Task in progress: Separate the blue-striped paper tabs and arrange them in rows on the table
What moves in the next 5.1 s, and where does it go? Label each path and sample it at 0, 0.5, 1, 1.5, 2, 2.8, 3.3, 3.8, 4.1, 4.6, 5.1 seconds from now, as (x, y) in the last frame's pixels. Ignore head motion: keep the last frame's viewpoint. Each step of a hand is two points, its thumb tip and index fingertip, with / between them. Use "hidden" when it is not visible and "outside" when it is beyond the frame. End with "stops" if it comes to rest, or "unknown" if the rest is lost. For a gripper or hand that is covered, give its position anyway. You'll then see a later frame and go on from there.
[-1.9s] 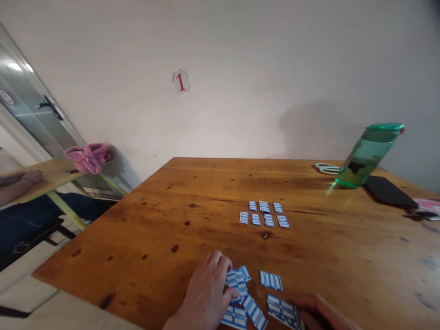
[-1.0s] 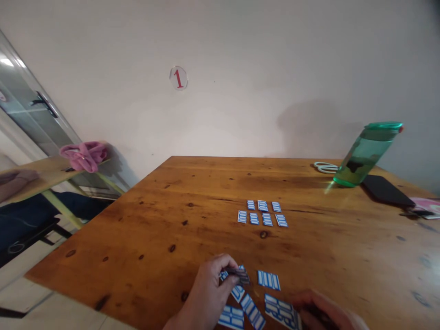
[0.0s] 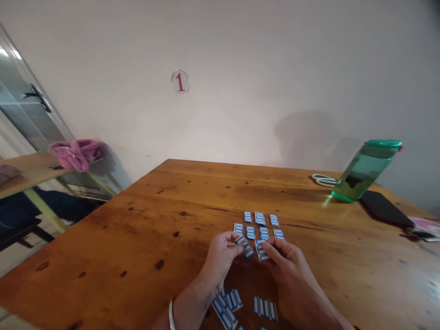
small stack of blue-striped paper tabs: (245, 246) (257, 248) (258, 250) (258, 251) (258, 252) (255, 252) (237, 236) (238, 239) (239, 240) (240, 242) (242, 244)
blue-striped paper tab: (265, 308) (265, 308) (265, 308) (265, 308) (265, 308) (265, 308) (265, 308) (261, 308) (261, 309) (264, 307) (264, 293)
left hand: (253, 244)/(248, 245) (258, 246)/(254, 247) (259, 246)/(258, 251) (260, 247)/(259, 251) (261, 245)/(261, 251) (257, 245)/(256, 250) (238, 232)/(237, 234) (240, 234)/(238, 236) (241, 235)/(239, 238) (243, 236)/(239, 239) (244, 239)/(241, 243)
right hand: (263, 241)/(260, 252) (259, 242)/(263, 252) (259, 243)/(263, 251) (259, 244)/(261, 252) (258, 245)/(260, 252) (258, 249)/(260, 258) (272, 314)/(263, 307) (271, 312)/(254, 305) (272, 314)/(255, 309) (270, 313)/(257, 308) (263, 283)/(265, 288)

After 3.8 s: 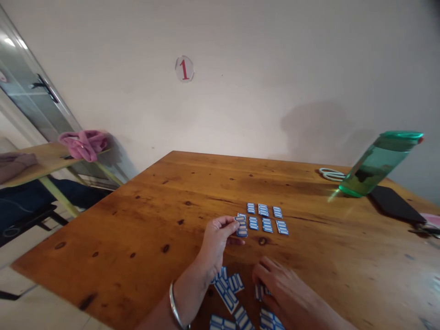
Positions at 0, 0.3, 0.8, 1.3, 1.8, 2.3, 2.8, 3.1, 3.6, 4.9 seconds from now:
small stack of blue-striped paper tabs: (241, 227) (241, 228) (243, 230) (245, 233) (247, 232) (258, 244) (264, 252) stops
blue-striped paper tab: (261, 291) (262, 292) (264, 291) (265, 278) (264, 250) (261, 253) (266, 254) (266, 254) (267, 255) hidden
left hand: (243, 222)/(241, 225) (243, 223)/(241, 226) (245, 225)/(242, 228) (247, 227)/(244, 231) (252, 230)/(249, 234) (260, 240)/(259, 244) (265, 244)/(270, 250) (267, 245)/(272, 251) (267, 247)/(274, 251) (269, 246)/(270, 257)
right hand: (271, 295)/(255, 288) (272, 297)/(255, 291) (270, 296)/(257, 291) (264, 268)/(266, 273) (264, 244)/(264, 249) (264, 246)/(268, 257) (266, 245)/(272, 255) (266, 244)/(273, 254) (268, 244)/(274, 255) (266, 243)/(270, 253)

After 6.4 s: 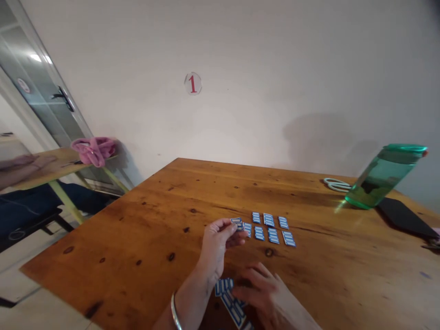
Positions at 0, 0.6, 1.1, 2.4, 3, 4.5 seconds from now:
small stack of blue-striped paper tabs: (236, 225) (241, 231) (266, 255) (272, 256) (271, 256) (246, 233)
blue-striped paper tab: (224, 287) (240, 275) stops
left hand: (241, 225)/(236, 225) (245, 229)/(240, 231) (270, 249)/(264, 254) (269, 247)/(266, 261) (272, 249)/(269, 265) (246, 230)/(243, 236)
right hand: (243, 301)/(232, 300) (256, 297)/(244, 288) (264, 250)/(269, 257) (275, 250)/(276, 257) (273, 250)/(275, 257) (263, 290)/(257, 290)

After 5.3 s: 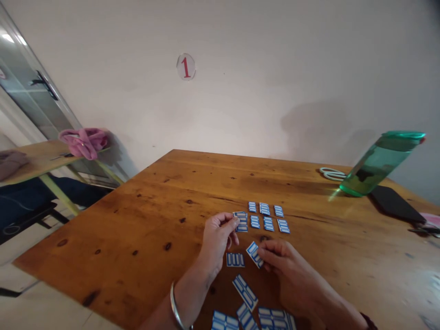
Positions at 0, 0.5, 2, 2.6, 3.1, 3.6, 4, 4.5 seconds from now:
blue-striped paper tab: (256, 254) (262, 240) (269, 224) stops
right hand: (254, 250)/(258, 264) (265, 237)/(269, 244) (260, 240)/(262, 246) (260, 274)/(254, 284) (247, 298)/(242, 312) (255, 255)/(246, 256) (244, 254)/(239, 256) (241, 259)/(234, 257)

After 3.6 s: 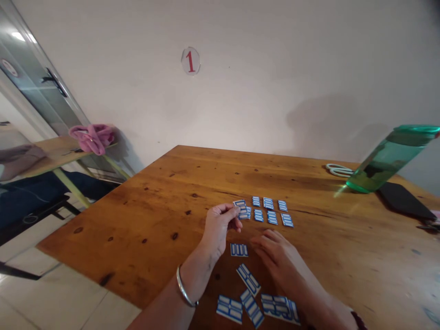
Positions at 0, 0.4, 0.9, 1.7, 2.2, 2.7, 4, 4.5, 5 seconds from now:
small stack of blue-striped paper tabs: (241, 209) (241, 209) (242, 210) (242, 212) (252, 221) (262, 231) stops
blue-striped paper tab: (252, 308) (252, 308) (252, 308) (249, 300) (267, 239) (265, 233) stops
left hand: (243, 208)/(239, 213) (243, 208)/(239, 212) (245, 209)/(241, 213) (246, 210)/(241, 217) (254, 218)/(249, 226) (264, 226)/(259, 236) (265, 224)/(259, 234) stops
right hand: (259, 245)/(249, 246) (247, 245)/(242, 247) (245, 249)/(237, 247) (264, 304)/(244, 293) (267, 235)/(264, 243) (268, 226)/(273, 235) (268, 225)/(266, 226) (264, 227)/(264, 231) (265, 226)/(268, 234)

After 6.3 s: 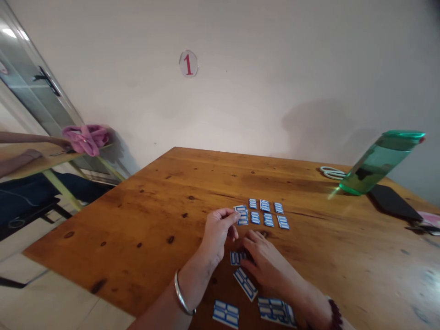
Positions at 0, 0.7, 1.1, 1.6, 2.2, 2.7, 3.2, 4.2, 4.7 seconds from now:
small stack of blue-striped paper tabs: (241, 214) (241, 215) (240, 214) (241, 215) (259, 237) stops
blue-striped paper tab: hidden hidden hidden (260, 267) (270, 260) stops
blue-striped paper tab: (238, 258) (241, 259) (249, 253) (259, 244) (273, 232) (272, 225) (269, 229) (265, 232) (262, 232)
left hand: (243, 213)/(239, 220) (243, 214)/(238, 220) (242, 213)/(238, 219) (243, 213)/(238, 221) (261, 233)/(260, 238) (265, 234)/(263, 239) (266, 233)/(255, 234) stops
right hand: (244, 258)/(238, 254) (248, 264)/(237, 257) (253, 259)/(244, 252) (276, 277)/(256, 262) (263, 235)/(271, 242) (270, 224)/(267, 230) (268, 225)/(268, 239) (266, 229)/(264, 242) (260, 233)/(262, 241)

